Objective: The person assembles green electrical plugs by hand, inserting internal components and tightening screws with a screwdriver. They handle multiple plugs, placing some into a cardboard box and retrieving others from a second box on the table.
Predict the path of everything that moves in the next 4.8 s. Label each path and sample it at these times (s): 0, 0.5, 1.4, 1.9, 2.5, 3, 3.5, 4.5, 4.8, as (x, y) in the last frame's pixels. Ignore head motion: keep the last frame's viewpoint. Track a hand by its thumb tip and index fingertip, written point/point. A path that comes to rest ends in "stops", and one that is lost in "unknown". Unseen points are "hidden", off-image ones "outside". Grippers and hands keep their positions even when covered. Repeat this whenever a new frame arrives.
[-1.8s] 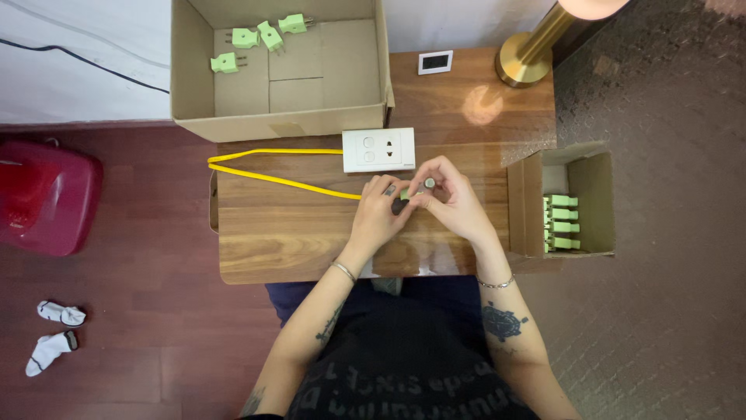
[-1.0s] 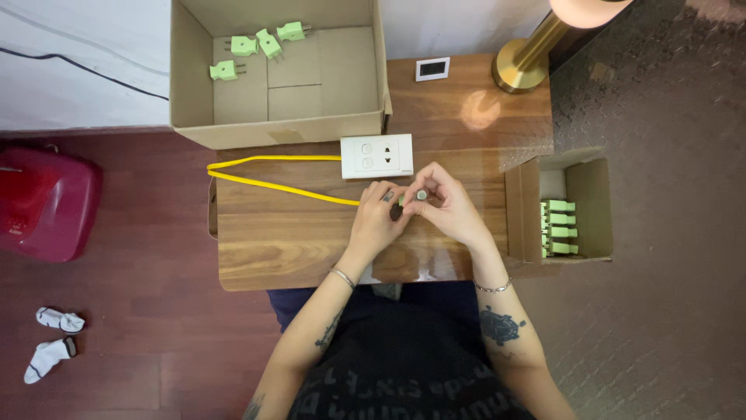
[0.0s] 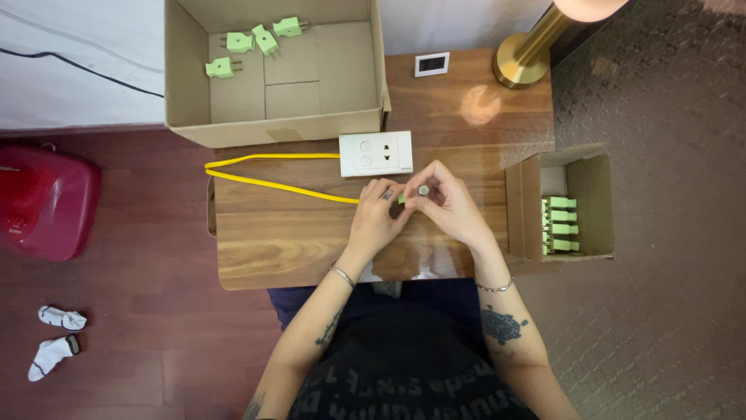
clear-handled screwdriver: (421, 191) (417, 182) (422, 191) (418, 184) (417, 179) (412, 188) (426, 184) (467, 150) (468, 152)
right hand: (402, 202)/(412, 186) (411, 196)/(406, 169) (405, 200)/(414, 182) (413, 195)/(402, 171) (420, 177)/(400, 167) (401, 196)/(403, 185) (416, 188)/(417, 175) (466, 180)/(461, 167) (439, 190)/(430, 180)

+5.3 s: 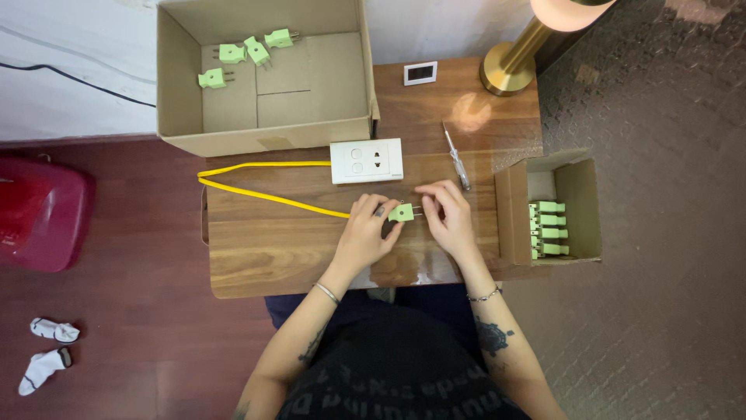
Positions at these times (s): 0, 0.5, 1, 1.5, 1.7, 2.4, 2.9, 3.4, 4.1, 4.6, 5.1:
green plug cover: (402, 212) (402, 210) (400, 212) (407, 202) (418, 188) (408, 194) (409, 194) (418, 186) stops
left hand: (400, 227)/(399, 207) (397, 225)/(400, 203) (383, 217)/(385, 214) stops
right hand: (426, 196)/(416, 190) (404, 218)/(405, 202) (402, 223)/(403, 205) (408, 213)/(412, 192) (417, 199)/(425, 180) (418, 200)/(410, 191) (420, 199)/(411, 192) (425, 196)/(420, 187) (418, 212)/(418, 210) (419, 210)/(418, 209) (427, 201)/(428, 202)

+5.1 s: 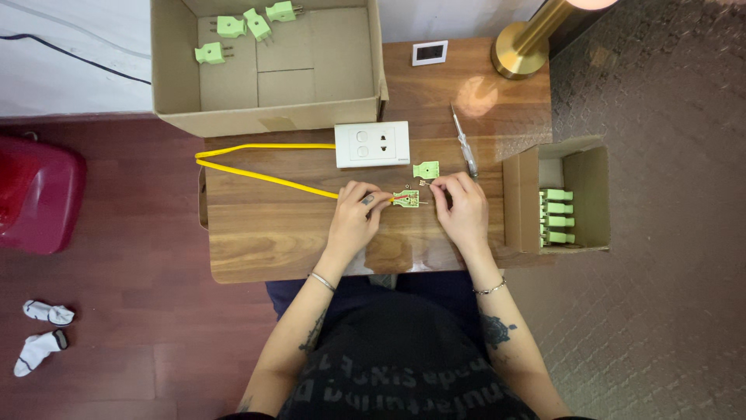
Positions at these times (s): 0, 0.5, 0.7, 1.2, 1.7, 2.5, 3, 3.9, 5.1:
left hand: (389, 202)/(390, 201) (389, 201)/(391, 200) (389, 201)/(390, 200) (389, 201)/(390, 200) (389, 202)/(390, 201) (377, 205)/(378, 203) (375, 185)/(373, 186) (388, 199)/(388, 192) (407, 210)/(407, 194)
right hand: (434, 187)/(435, 188) (424, 207)/(424, 202) (423, 208)/(424, 204) (428, 202)/(426, 200) (435, 192)/(434, 190) (415, 205)/(418, 191) (415, 206)/(418, 191) (415, 208)/(417, 192) (431, 197)/(431, 195)

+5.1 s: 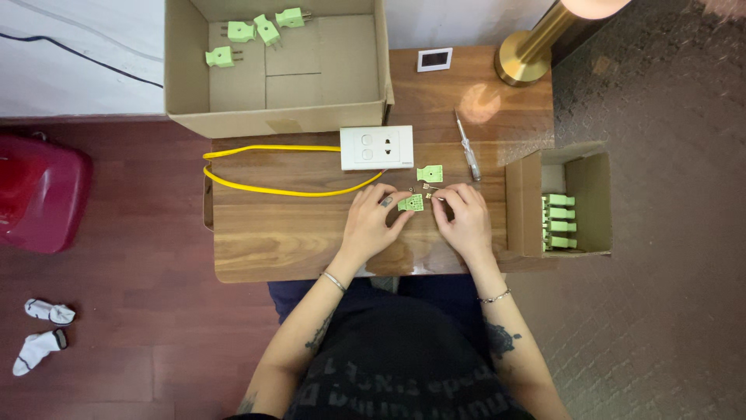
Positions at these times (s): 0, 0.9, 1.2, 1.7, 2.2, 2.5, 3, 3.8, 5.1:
green plug cover: (430, 174) (430, 174) (430, 174) (430, 174) (430, 174) (430, 174) (429, 180) (439, 175) (416, 200)
right hand: (434, 200)/(434, 199) (425, 204)/(428, 204) (439, 192)/(440, 190) (433, 198)/(433, 198) (429, 199)/(431, 199) (443, 184)/(436, 173) (441, 185)/(432, 178) (436, 186)/(449, 168) (419, 211)/(419, 192)

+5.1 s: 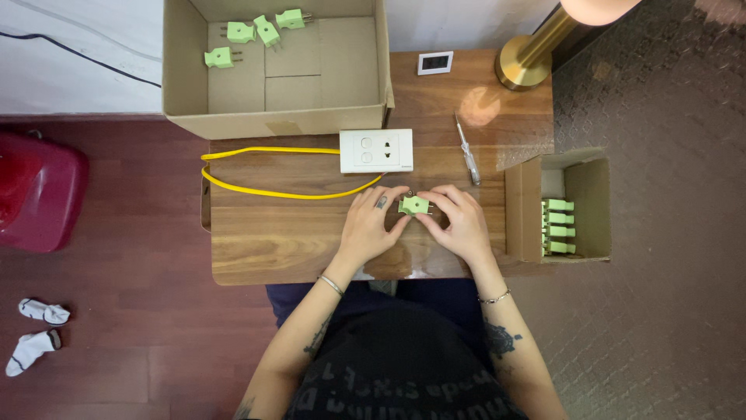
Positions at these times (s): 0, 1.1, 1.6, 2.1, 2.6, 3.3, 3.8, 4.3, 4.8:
left hand: (406, 219)/(409, 191) (408, 219)/(410, 196) (408, 214)/(405, 206) (404, 215)/(408, 203) (395, 209)/(400, 202) (394, 199)/(395, 197) (389, 200)/(389, 200) (392, 200)/(394, 198) (396, 200)/(394, 201)
right hand: (418, 215)/(419, 196) (416, 216)/(415, 200) (419, 214)/(418, 203) (418, 217)/(420, 211) stops

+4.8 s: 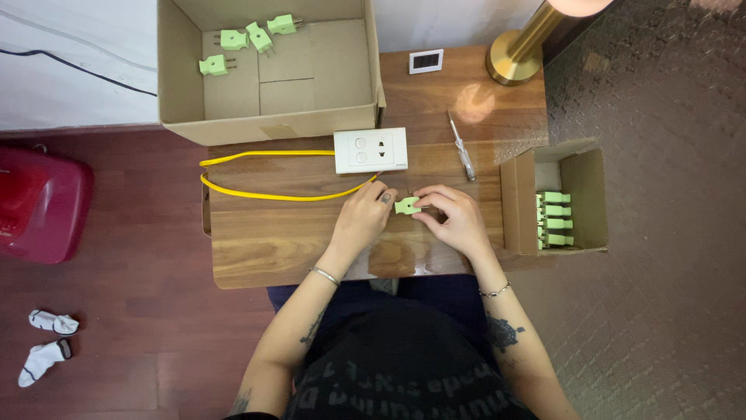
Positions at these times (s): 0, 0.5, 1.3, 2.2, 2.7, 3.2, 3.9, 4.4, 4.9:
green plug base: (408, 205) (412, 205) (412, 204) (412, 204) (410, 202) (400, 186) stops
green plug cover: (408, 207) (412, 207) (412, 206) (412, 206) (411, 203) (400, 185) stops
left hand: (392, 199)/(391, 200) (401, 207)/(401, 205) (409, 217)/(409, 208) (402, 217)/(408, 206) (405, 216)/(408, 199) (401, 195)/(399, 186) stops
right hand: (414, 215)/(415, 209) (413, 214)/(414, 206) (414, 214)/(415, 207) (415, 214)/(416, 200) (425, 203)/(427, 186) (411, 197)/(414, 190) (412, 192)/(415, 192) (404, 188)/(409, 189) (399, 189)/(406, 188)

